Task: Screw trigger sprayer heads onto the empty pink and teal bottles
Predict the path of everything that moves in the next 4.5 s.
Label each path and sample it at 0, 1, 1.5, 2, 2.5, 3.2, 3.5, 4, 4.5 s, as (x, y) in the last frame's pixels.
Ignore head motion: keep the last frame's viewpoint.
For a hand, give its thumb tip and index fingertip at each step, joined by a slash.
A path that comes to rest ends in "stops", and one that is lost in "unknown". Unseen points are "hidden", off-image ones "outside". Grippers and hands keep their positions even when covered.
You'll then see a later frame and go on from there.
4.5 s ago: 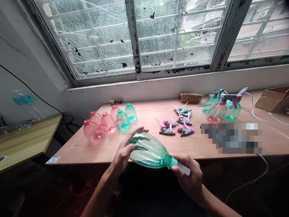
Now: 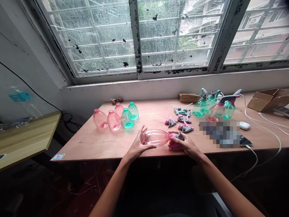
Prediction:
left hand: (155, 146)/(147, 125) (156, 142)/(152, 129) (155, 142)/(150, 128) (155, 142)/(147, 127) (152, 139)/(149, 128) (155, 144)/(149, 127) (154, 142)/(145, 126) (156, 145)/(147, 126) (153, 139)/(147, 127)

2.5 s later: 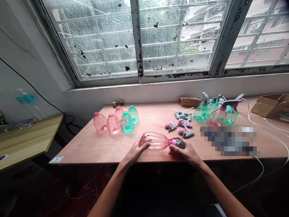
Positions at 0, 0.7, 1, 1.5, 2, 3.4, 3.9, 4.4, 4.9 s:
left hand: (151, 144)/(148, 132) (154, 149)/(149, 131) (153, 147)/(145, 130) (155, 150)/(146, 130) (152, 144)/(147, 131) (154, 149)/(147, 130) (155, 149)/(147, 129) stops

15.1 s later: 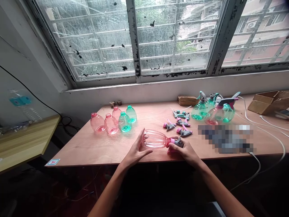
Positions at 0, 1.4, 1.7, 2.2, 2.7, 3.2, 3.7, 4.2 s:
translucent pink bottle: (155, 139) (156, 139) (153, 143) (157, 145) (158, 147) (156, 151) (157, 152) (159, 151)
pink and gray trigger sprayer head: (177, 142) (179, 145) (177, 157) (182, 159) (183, 161) (188, 164) (185, 164) (188, 155)
left hand: (152, 151)/(144, 128) (152, 149)/(146, 129) (137, 136)/(144, 130) (148, 160)/(145, 131) (153, 158)/(150, 130) (154, 154)/(152, 132) (148, 141)/(152, 135) (148, 149)/(150, 135)
right hand: (170, 144)/(169, 141) (172, 144)/(171, 142) (169, 158)/(168, 149) (176, 150)/(174, 154) (178, 146)/(174, 155) (174, 168)/(177, 158) (177, 165)/(175, 159) (186, 153)/(177, 150)

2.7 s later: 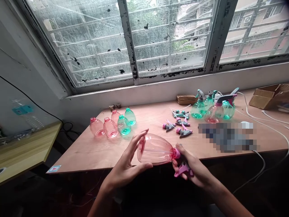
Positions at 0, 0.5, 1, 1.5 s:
pink and gray trigger sprayer head: (182, 163) (186, 166) (183, 166) (187, 156)
left hand: (150, 162)/(146, 133) (151, 158)/(148, 134) (144, 145)/(150, 137) (144, 152)/(146, 138)
right hand: (176, 147)/(173, 157) (173, 171)/(174, 160) (176, 168)/(173, 162) (184, 155)/(176, 151)

